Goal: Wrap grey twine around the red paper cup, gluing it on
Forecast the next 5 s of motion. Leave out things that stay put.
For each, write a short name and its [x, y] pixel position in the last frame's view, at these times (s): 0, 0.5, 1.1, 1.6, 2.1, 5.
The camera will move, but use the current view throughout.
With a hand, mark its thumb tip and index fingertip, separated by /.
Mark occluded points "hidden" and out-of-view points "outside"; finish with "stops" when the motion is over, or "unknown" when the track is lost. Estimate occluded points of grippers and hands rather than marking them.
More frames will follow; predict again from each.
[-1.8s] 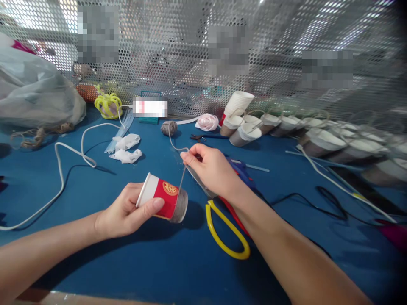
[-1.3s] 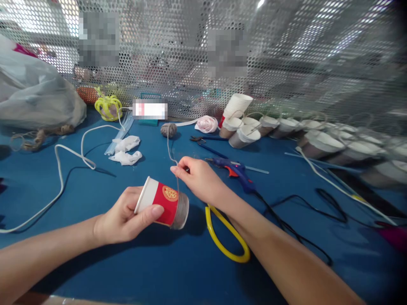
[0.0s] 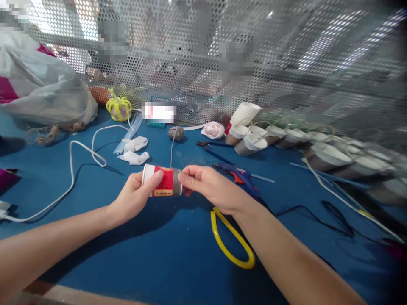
red paper cup: [163, 181] [173, 189] [176, 203] [169, 192] [169, 187] [170, 187]
blue hot glue gun: [240, 175] [240, 175] [240, 175] [244, 177] [257, 162] [227, 204]
left hand: [164, 173]/[172, 182] [177, 175]/[176, 186] [186, 197]/[182, 205] [177, 188]/[174, 195] stops
right hand: [175, 177]/[181, 186] [190, 199]/[199, 208] [202, 198]/[168, 187] [242, 173]/[248, 177] [245, 174]/[246, 177] [213, 214]/[214, 213]

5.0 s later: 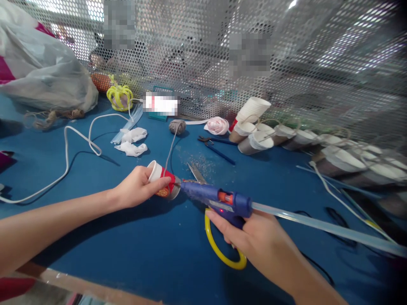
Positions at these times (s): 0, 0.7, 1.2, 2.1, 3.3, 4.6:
blue hot glue gun: [221, 202] [219, 190] [219, 190] [221, 206] [216, 190] [247, 167]
left hand: [170, 180]/[168, 188] [167, 189]/[165, 197] [168, 188]/[164, 197] [170, 181]/[169, 190] [168, 187]/[165, 197] [166, 195]/[163, 203]
right hand: [206, 211]/[208, 210] [208, 204]/[223, 220] [207, 202]/[226, 225] [210, 212]/[209, 216] [205, 200]/[213, 210] [180, 165]/[177, 176]

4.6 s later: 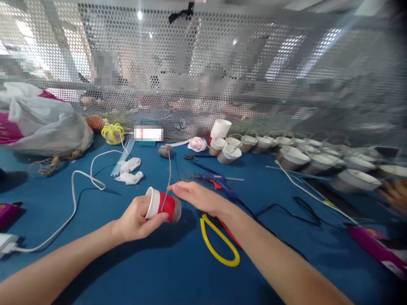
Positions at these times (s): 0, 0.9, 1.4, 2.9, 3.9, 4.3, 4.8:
red paper cup: [163, 206] [160, 207] [163, 211] [164, 190] [160, 184] stops
grey twine: [170, 176] [182, 175] [176, 175] [171, 169] [168, 165] stops
left hand: [165, 215]/[164, 222] [165, 199]/[163, 210] [163, 214]/[153, 229] [167, 174]/[167, 184] [162, 174]/[164, 178] stops
right hand: [172, 188]/[171, 197] [182, 167]/[183, 175] [173, 174]/[177, 183] [168, 184]/[170, 189] [171, 184]/[171, 183] [174, 186]/[175, 185] [175, 187]/[176, 186]

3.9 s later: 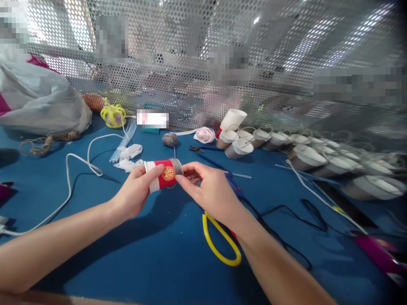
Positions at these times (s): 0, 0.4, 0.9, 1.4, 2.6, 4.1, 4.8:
red paper cup: [163, 175] [164, 175] [164, 174] [165, 174] [169, 200] [165, 202] [164, 200]
blue hot glue gun: [230, 179] [230, 179] [230, 179] [230, 179] [230, 179] [223, 176] [218, 203]
grey twine: [175, 155] [174, 156] [175, 154] [174, 154] [172, 170] stops
left hand: [167, 164]/[169, 169] [167, 165]/[170, 167] [167, 167]/[171, 168] [168, 167]/[173, 168] [174, 197]/[174, 200] [170, 198]/[166, 208] [168, 196]/[159, 208]
right hand: [177, 176]/[176, 175] [179, 178]/[180, 177] [180, 179]/[182, 179] [180, 177]/[183, 180] [191, 188]/[181, 190] [223, 176]/[223, 172] [208, 214]/[209, 220]

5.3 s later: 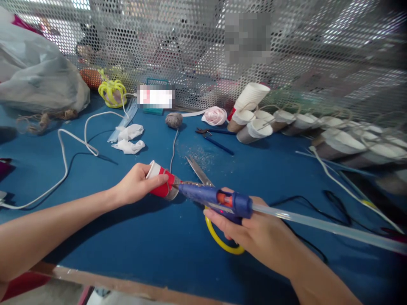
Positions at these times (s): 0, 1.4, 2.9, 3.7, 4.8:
left hand: [170, 177]/[173, 185] [169, 183]/[165, 194] [167, 186]/[161, 198] [168, 184]/[170, 191] [169, 182]/[171, 191]
right hand: [212, 209]/[212, 216] [211, 210]/[240, 236] [210, 204]/[241, 229] [213, 213]/[242, 237] [213, 216]/[214, 218]

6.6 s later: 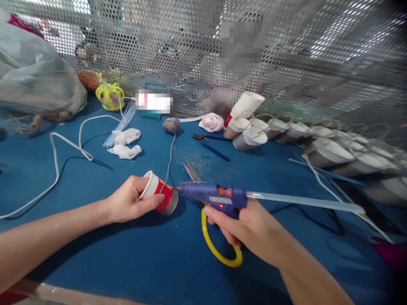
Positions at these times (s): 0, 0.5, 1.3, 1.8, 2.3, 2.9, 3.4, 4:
red paper cup: [160, 193] [158, 190] [163, 199] [159, 197] [161, 205] stops
blue hot glue gun: [216, 197] [249, 163] [247, 183] stops
grey twine: [170, 157] [170, 157] [168, 160] [192, 163] [186, 161] [189, 162] [181, 166] [187, 164]
left hand: [162, 196]/[157, 208] [160, 193]/[154, 204] [162, 210]/[157, 222] [166, 191]/[162, 198] [161, 211]/[146, 221] [164, 203]/[157, 215] [159, 212]/[144, 224] [157, 210]/[143, 223]
right hand: [204, 206]/[215, 226] [234, 170]/[233, 176] [155, 167]/[154, 174] [190, 148]/[192, 161] [181, 155]/[185, 169] [187, 151]/[189, 167] [175, 162]/[179, 175] [181, 157]/[186, 170]

